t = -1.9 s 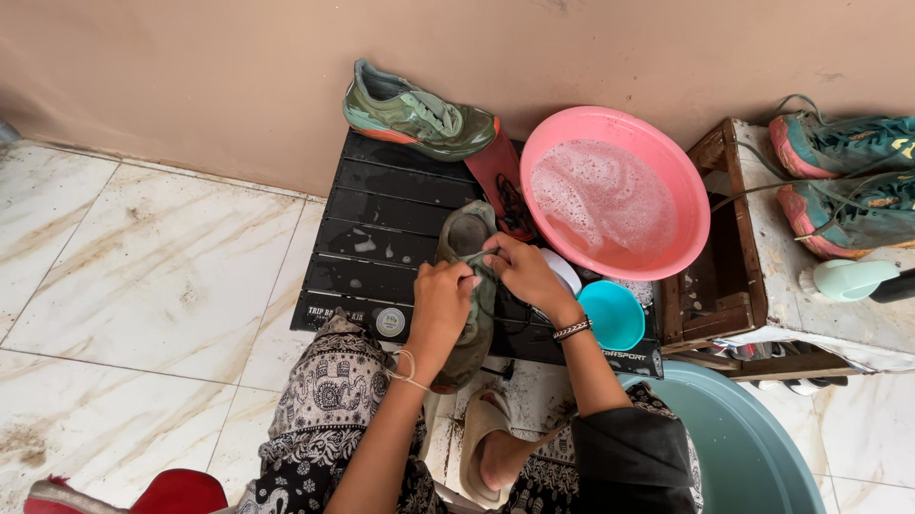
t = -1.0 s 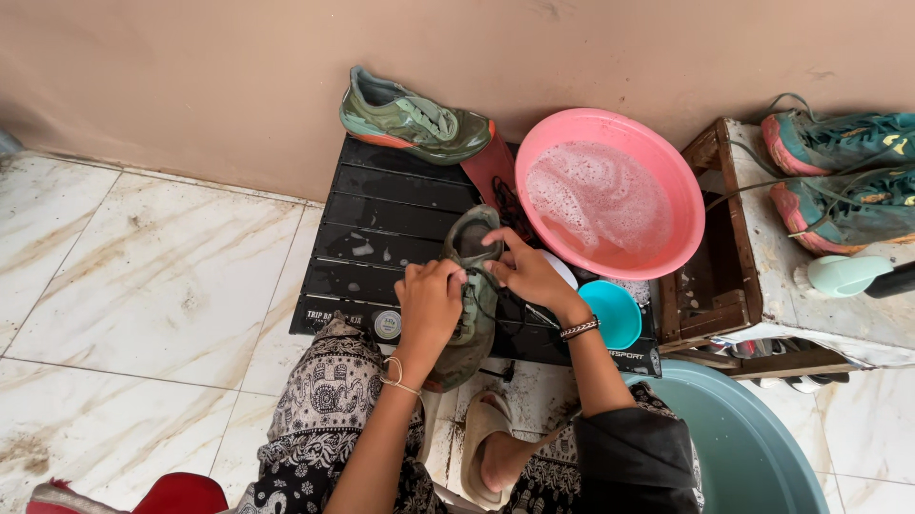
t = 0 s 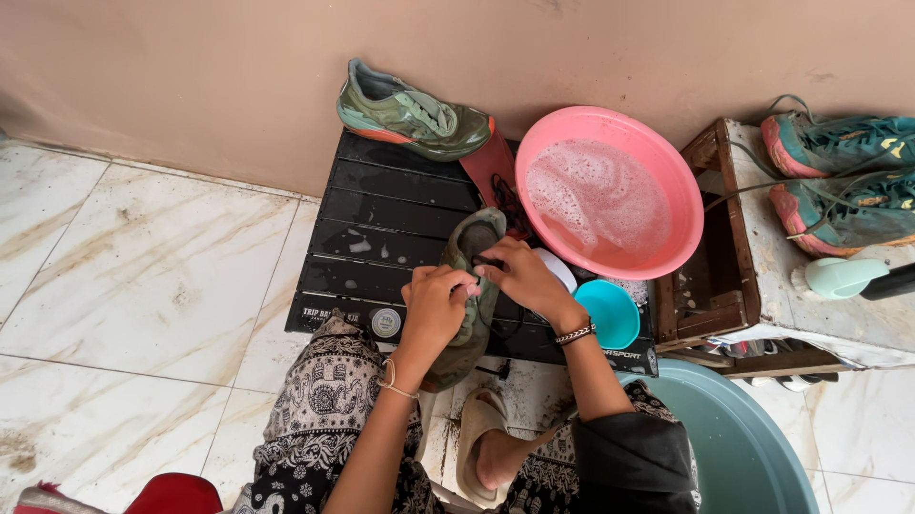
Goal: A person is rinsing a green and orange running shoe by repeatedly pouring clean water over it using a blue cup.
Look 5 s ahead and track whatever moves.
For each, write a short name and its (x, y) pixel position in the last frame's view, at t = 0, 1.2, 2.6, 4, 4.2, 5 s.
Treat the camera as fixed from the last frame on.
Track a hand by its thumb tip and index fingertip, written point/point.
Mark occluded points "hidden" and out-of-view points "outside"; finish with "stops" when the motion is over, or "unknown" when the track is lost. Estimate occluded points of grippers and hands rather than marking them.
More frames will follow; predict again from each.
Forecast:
left hand: (469, 287)/(475, 296) (458, 247)/(461, 263) (468, 263)/(468, 275) (476, 274)/(474, 282) (441, 251)/(452, 262) (488, 303)/(483, 303)

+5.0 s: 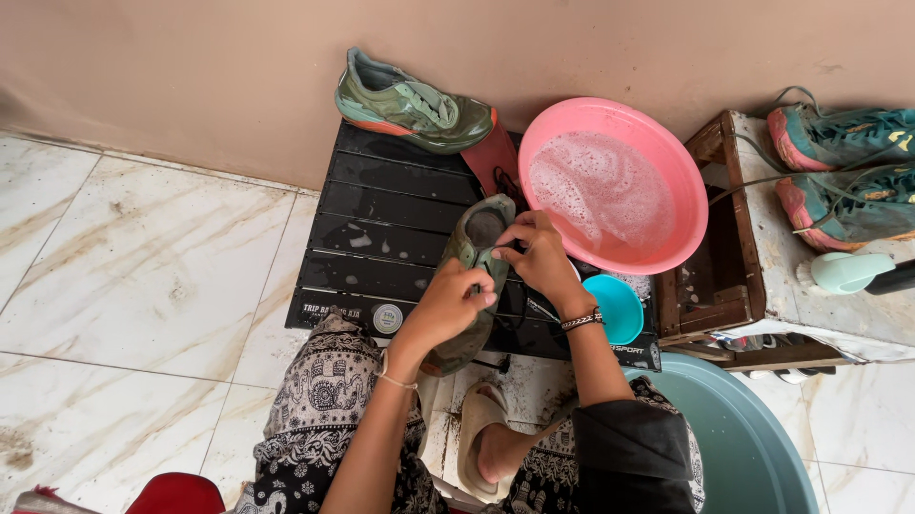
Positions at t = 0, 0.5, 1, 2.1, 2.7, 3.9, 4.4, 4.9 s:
olive green and orange running shoe: (469, 284) (467, 285) (472, 284) (491, 289) (493, 289) (483, 287) stops
left hand: (493, 298)/(489, 298) (441, 256)/(439, 260) (468, 271)/(466, 254) (483, 257)/(475, 251) (491, 260)/(489, 254) (484, 253)/(471, 248) (480, 248)/(468, 248) (477, 248)/(467, 248)
right hand: (496, 251)/(497, 243) (496, 253)/(497, 243) (481, 284)/(498, 277) (500, 285)/(502, 288) (514, 279)/(500, 277) (485, 281)/(491, 282) (488, 278)/(492, 278) (483, 296)/(485, 290)

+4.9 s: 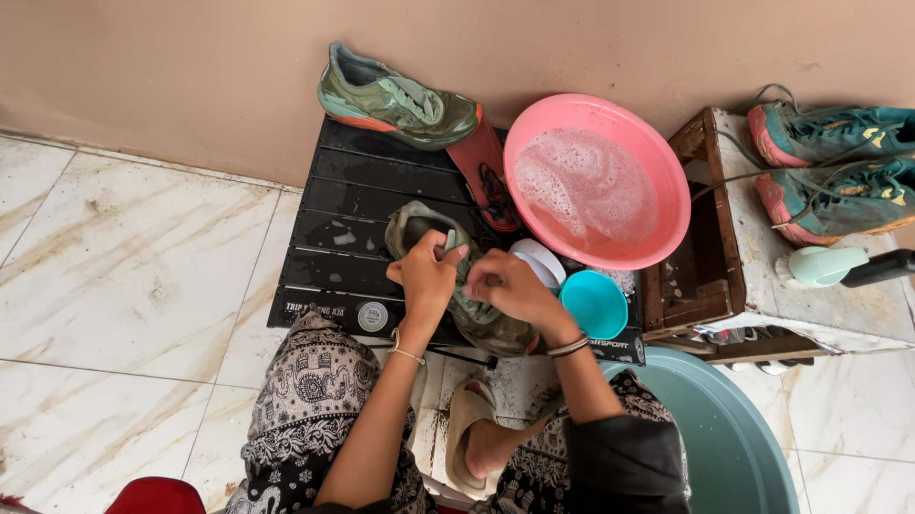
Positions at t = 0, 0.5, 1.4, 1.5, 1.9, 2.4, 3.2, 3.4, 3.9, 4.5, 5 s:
right hand: (466, 295)/(468, 289) (464, 304)/(470, 299) (468, 285)/(477, 284) (468, 283)/(473, 283) (468, 283)/(476, 279) (472, 290)/(483, 276) (470, 278)/(476, 277) (476, 302)/(481, 300) (464, 296)/(474, 303) (478, 331)/(490, 330) (469, 277)/(470, 275)

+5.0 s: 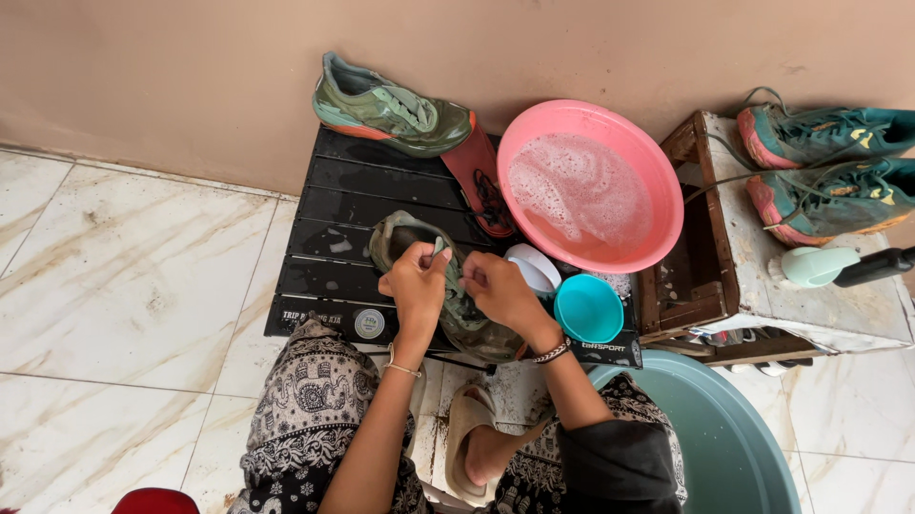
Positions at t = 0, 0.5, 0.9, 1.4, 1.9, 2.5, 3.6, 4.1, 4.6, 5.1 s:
left hand: (446, 252)/(442, 263) (454, 255)/(449, 260) (440, 291)/(419, 283) (430, 272)/(428, 282) (445, 268)/(428, 265) (441, 258)/(426, 263) stops
right hand: (463, 283)/(465, 281) (492, 270)/(505, 257) (459, 300)/(454, 293) (454, 299)/(453, 294) (453, 299)/(460, 294) (460, 290)/(459, 287) (453, 294)/(462, 288) (495, 295)/(494, 280) (467, 318)/(472, 316) (458, 304)/(465, 286)

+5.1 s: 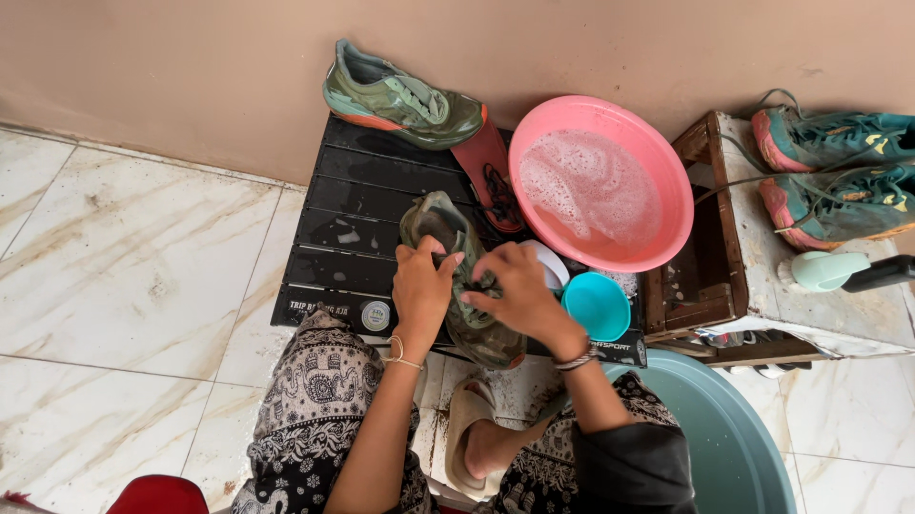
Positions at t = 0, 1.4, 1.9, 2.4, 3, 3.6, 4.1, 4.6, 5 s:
left hand: (456, 253)/(437, 256) (458, 253)/(440, 257) (449, 250)/(434, 255) (468, 277)/(445, 254) (453, 275)/(440, 260) (448, 266)/(433, 254) (452, 267)/(437, 255) (454, 262)/(437, 255) (451, 258)/(431, 251)
right hand: (468, 299)/(475, 281) (502, 283)/(501, 252) (529, 296)/(537, 301) (479, 293)/(482, 284) (473, 295)/(470, 290) (465, 297)/(468, 298) (466, 293)/(473, 298) (469, 295)/(483, 301) (463, 299)/(461, 305)

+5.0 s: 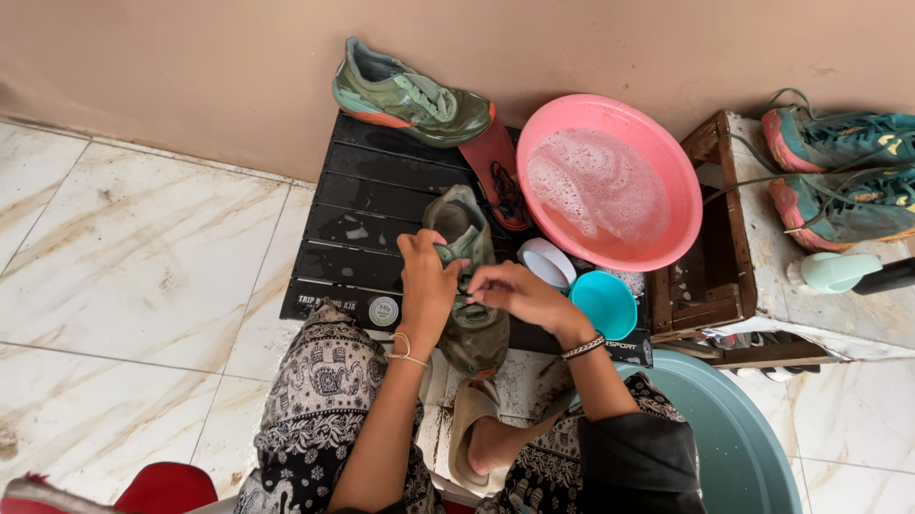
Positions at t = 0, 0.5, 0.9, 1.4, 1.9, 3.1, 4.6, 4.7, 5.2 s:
left hand: (458, 254)/(438, 247) (461, 255)/(437, 247) (465, 257)/(440, 249) (469, 260)/(442, 251) (467, 257)/(442, 248) (459, 255)/(439, 244) (466, 260)/(449, 250) (467, 263)/(447, 252) (463, 273)/(446, 254)
right hand: (469, 295)/(467, 301) (480, 297)/(479, 310) (476, 300)/(472, 307) (474, 300)/(478, 289) (472, 340)/(476, 350) (515, 322)/(515, 324) (472, 299)/(484, 300) (470, 302)/(480, 305) (467, 295)/(468, 300)

